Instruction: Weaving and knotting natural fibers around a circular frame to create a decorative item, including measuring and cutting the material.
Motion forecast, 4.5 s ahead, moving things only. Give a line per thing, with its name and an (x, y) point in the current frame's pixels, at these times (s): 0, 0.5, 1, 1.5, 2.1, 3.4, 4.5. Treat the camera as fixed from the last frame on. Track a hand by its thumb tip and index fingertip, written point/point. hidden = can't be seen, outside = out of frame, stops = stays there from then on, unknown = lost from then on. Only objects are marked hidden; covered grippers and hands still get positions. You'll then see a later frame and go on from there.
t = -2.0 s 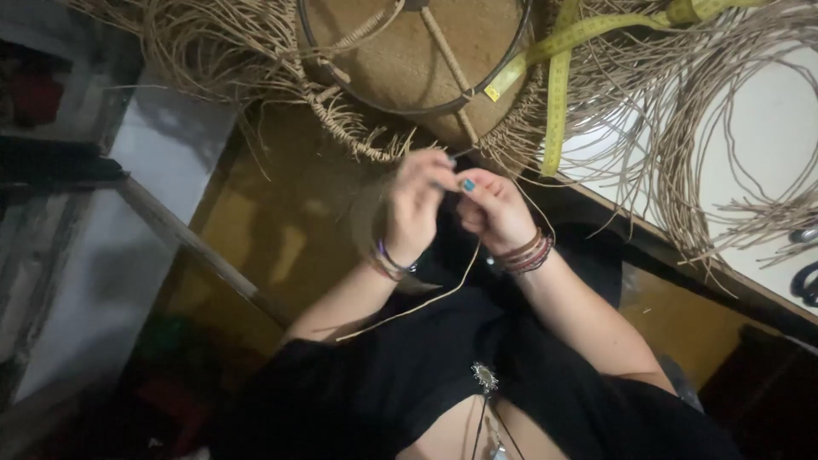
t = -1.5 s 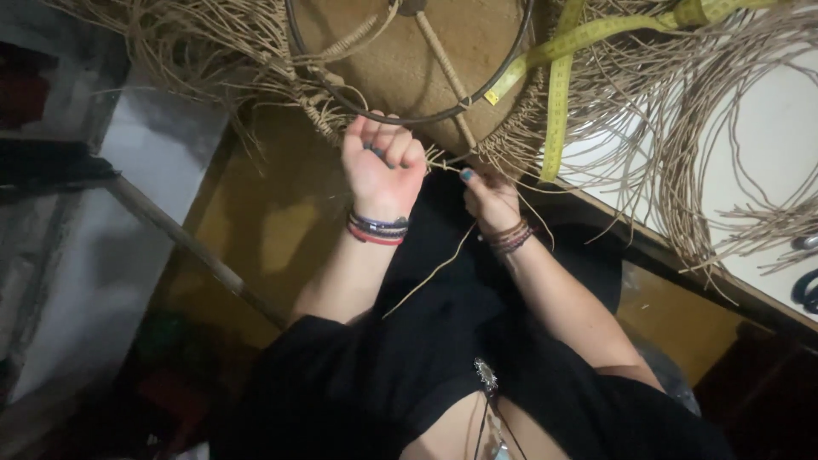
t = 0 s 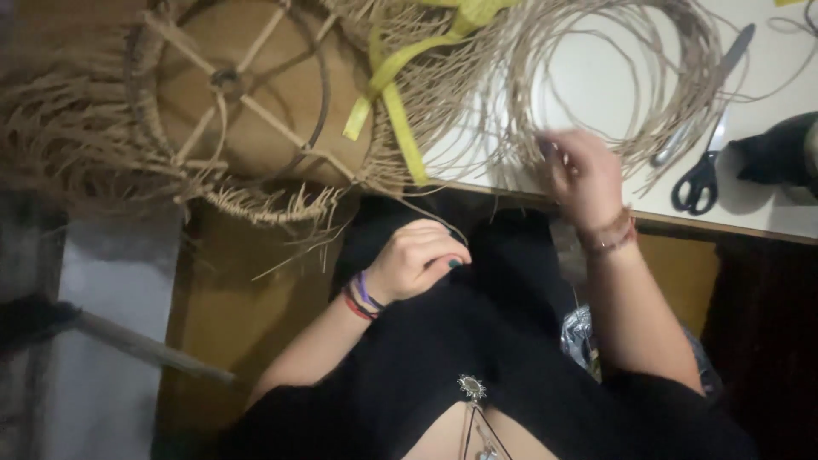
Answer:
tan fiber strand: hidden (530, 86) (553, 179) (509, 281) (482, 321) (461, 258) (313, 247)
left hand: (464, 258)/(471, 259) (494, 191)/(502, 207) (480, 142)/(500, 150) (358, 160)/(370, 171) (466, 232)/(491, 226) (383, 167)/(403, 176) (374, 216)/(339, 184)
right hand: (544, 146)/(538, 135) (536, 58)/(527, 52) (582, 171)/(545, 181) (608, 246)/(590, 249) (509, 289)/(501, 293) (491, 282)/(489, 289) (345, 192)/(347, 193)

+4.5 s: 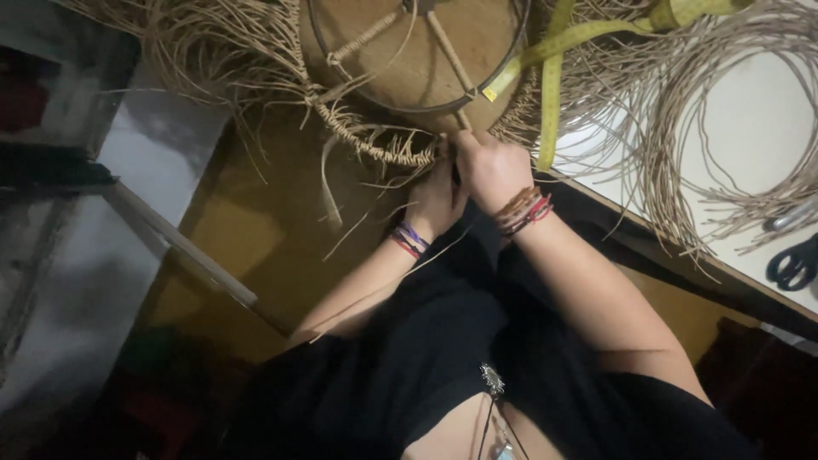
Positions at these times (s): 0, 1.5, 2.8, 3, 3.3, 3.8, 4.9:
tan fiber strand: (415, 192) (457, 200) (451, 184) (474, 193) (395, 196) (393, 189) (393, 189)
left hand: (469, 180)/(448, 135) (441, 231)/(451, 167) (446, 193)/(430, 214) (472, 211)/(472, 212) (417, 218)/(416, 214) (599, 248)/(595, 256) (686, 233)/(668, 247)
right hand: (463, 145)/(465, 147) (475, 177)/(463, 182) (454, 179)/(449, 179) (451, 218)/(453, 234) (479, 236)/(466, 228) (751, 170)/(740, 161) (803, 44)/(804, 38)

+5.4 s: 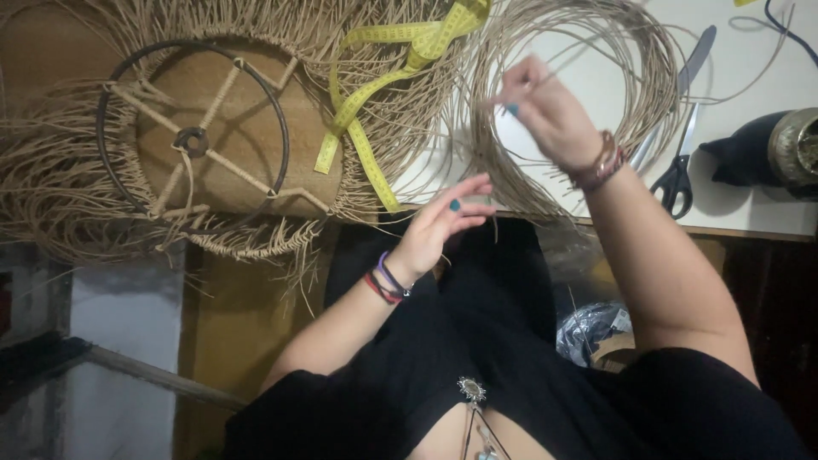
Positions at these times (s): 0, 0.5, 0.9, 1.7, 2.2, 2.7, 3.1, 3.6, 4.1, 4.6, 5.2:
tan fiber strand: (492, 121) (492, 259) (480, 302) (493, 277) (427, 247) (438, 254) (383, 276) (321, 274) (375, 291) (356, 235) (342, 258)
left hand: (459, 203)/(483, 178) (413, 160)/(428, 161) (372, 177)/(384, 166) (491, 291)/(504, 300) (357, 208)/(374, 211) (348, 217)/(359, 219) (345, 258)/(322, 224) (359, 245)/(332, 220) (363, 290)/(366, 287) (319, 222)/(311, 215) (310, 279)/(305, 253)
right hand: (507, 99)/(485, 102) (577, 239)/(562, 241) (577, 276)/(571, 271) (491, 302)/(481, 304) (487, 297)/(472, 296) (478, 293)/(477, 297) (431, 263)/(417, 256) (317, 221)/(323, 224) (352, 269)/(333, 267) (347, 242)/(337, 239) (330, 247)/(324, 253)

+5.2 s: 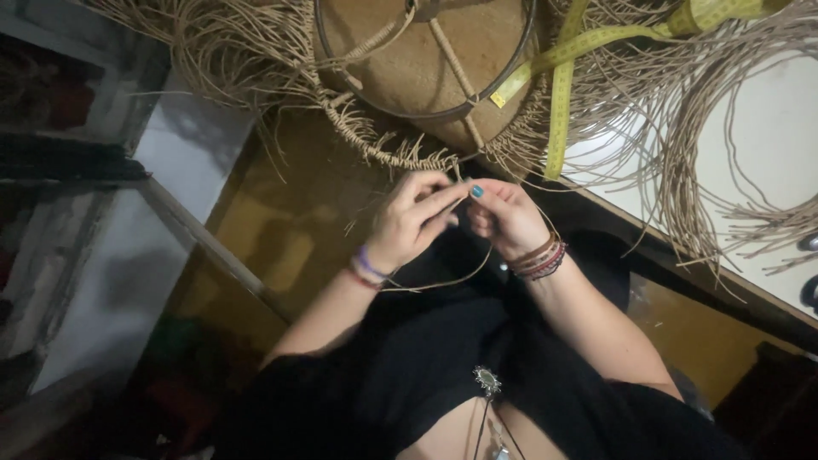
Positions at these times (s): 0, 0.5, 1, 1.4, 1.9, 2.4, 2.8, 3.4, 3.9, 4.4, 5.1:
tan fiber strand: (460, 204) (459, 179) (453, 197) (434, 241) (392, 208) (392, 208) (392, 208) hidden hidden hidden hidden
tan fiber strand: hidden hidden hidden hidden hidden (771, 200) (759, 287) (738, 295) (737, 345) (709, 355) (737, 332)
left hand: (458, 212)/(468, 184) (373, 116)/(380, 151) (403, 171)/(407, 207) (461, 228)/(458, 231) (552, 282)/(548, 281) (672, 270)/(653, 289) (724, 248)/(736, 260) outside outside outside (741, 227)/(755, 245)
right hand: (473, 189)/(462, 192) (482, 175)/(490, 195) (464, 178)/(466, 190) (470, 248)/(458, 240) (712, 215)/(711, 202) (784, 202)/(772, 200) (817, 304)/(798, 299) (755, 369)/(737, 369) (816, 369)/(797, 346) (780, 266)/(760, 269) (777, 340)/(765, 334)

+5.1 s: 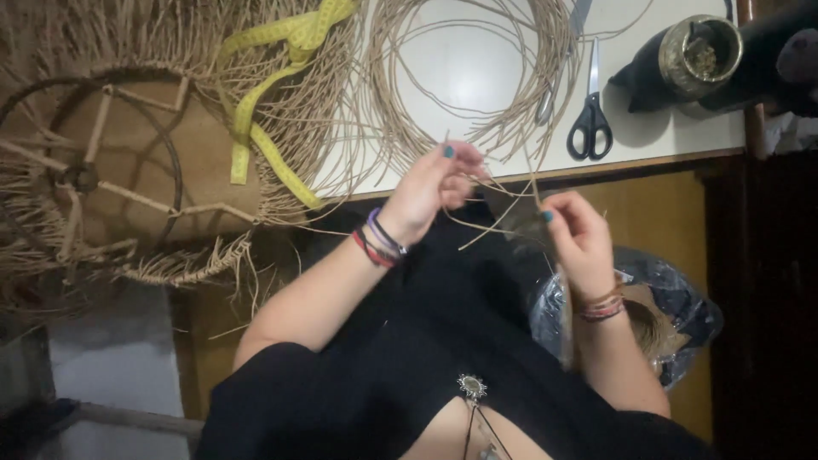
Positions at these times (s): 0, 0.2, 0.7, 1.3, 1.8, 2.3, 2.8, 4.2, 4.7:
tan fiber strand: (518, 224) (520, 317) (513, 328) (441, 213) (444, 229) (356, 278) (253, 232) (321, 260) (313, 240)
left hand: (453, 150)/(478, 153) (464, 185)/(502, 184) (454, 202)/(466, 230) (320, 126)/(338, 142) (281, 152)/(304, 171) (282, 263)/(254, 237) (302, 252)/(288, 235) (219, 290)/(223, 267) (154, 261)/(191, 284)
right hand: (549, 209)/(541, 210) (494, 237)/(489, 235) (485, 247)/(480, 246) (504, 284)/(504, 297) (495, 275)/(497, 282) (362, 260)/(352, 257) (241, 238)/(226, 228) (263, 257)/(261, 266) (269, 249)/(277, 250)

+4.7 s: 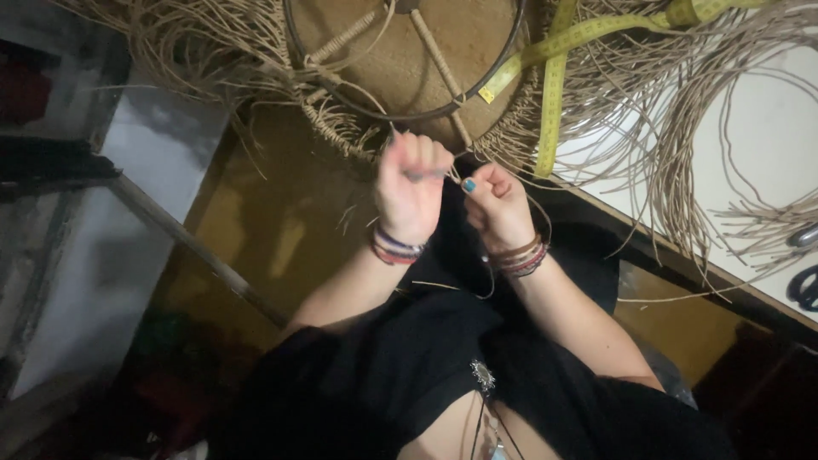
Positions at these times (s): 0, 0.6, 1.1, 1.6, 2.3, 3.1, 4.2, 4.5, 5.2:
tan fiber strand: (460, 183) (456, 172) (442, 240) (369, 208) stops
tan fiber strand: (709, 294) (709, 294) (709, 294) (659, 302) (739, 289) (680, 332) (644, 333) (648, 336) (565, 263)
left hand: (396, 131)/(404, 175) (359, 137)/(368, 174) (437, 240)/(439, 232) (499, 279)/(496, 273) (636, 329)/(629, 341) (684, 323)/(692, 340) (697, 312)/(713, 314) (719, 378)/(731, 385) (571, 192)/(585, 205)
right hand: (466, 180)/(470, 186) (466, 169)/(468, 177) (476, 256)/(459, 248) (673, 288)/(669, 272) (769, 313)/(770, 307) (737, 392)/(699, 380) (687, 368)/(666, 356) (674, 375)/(658, 362) (604, 347)/(588, 341)

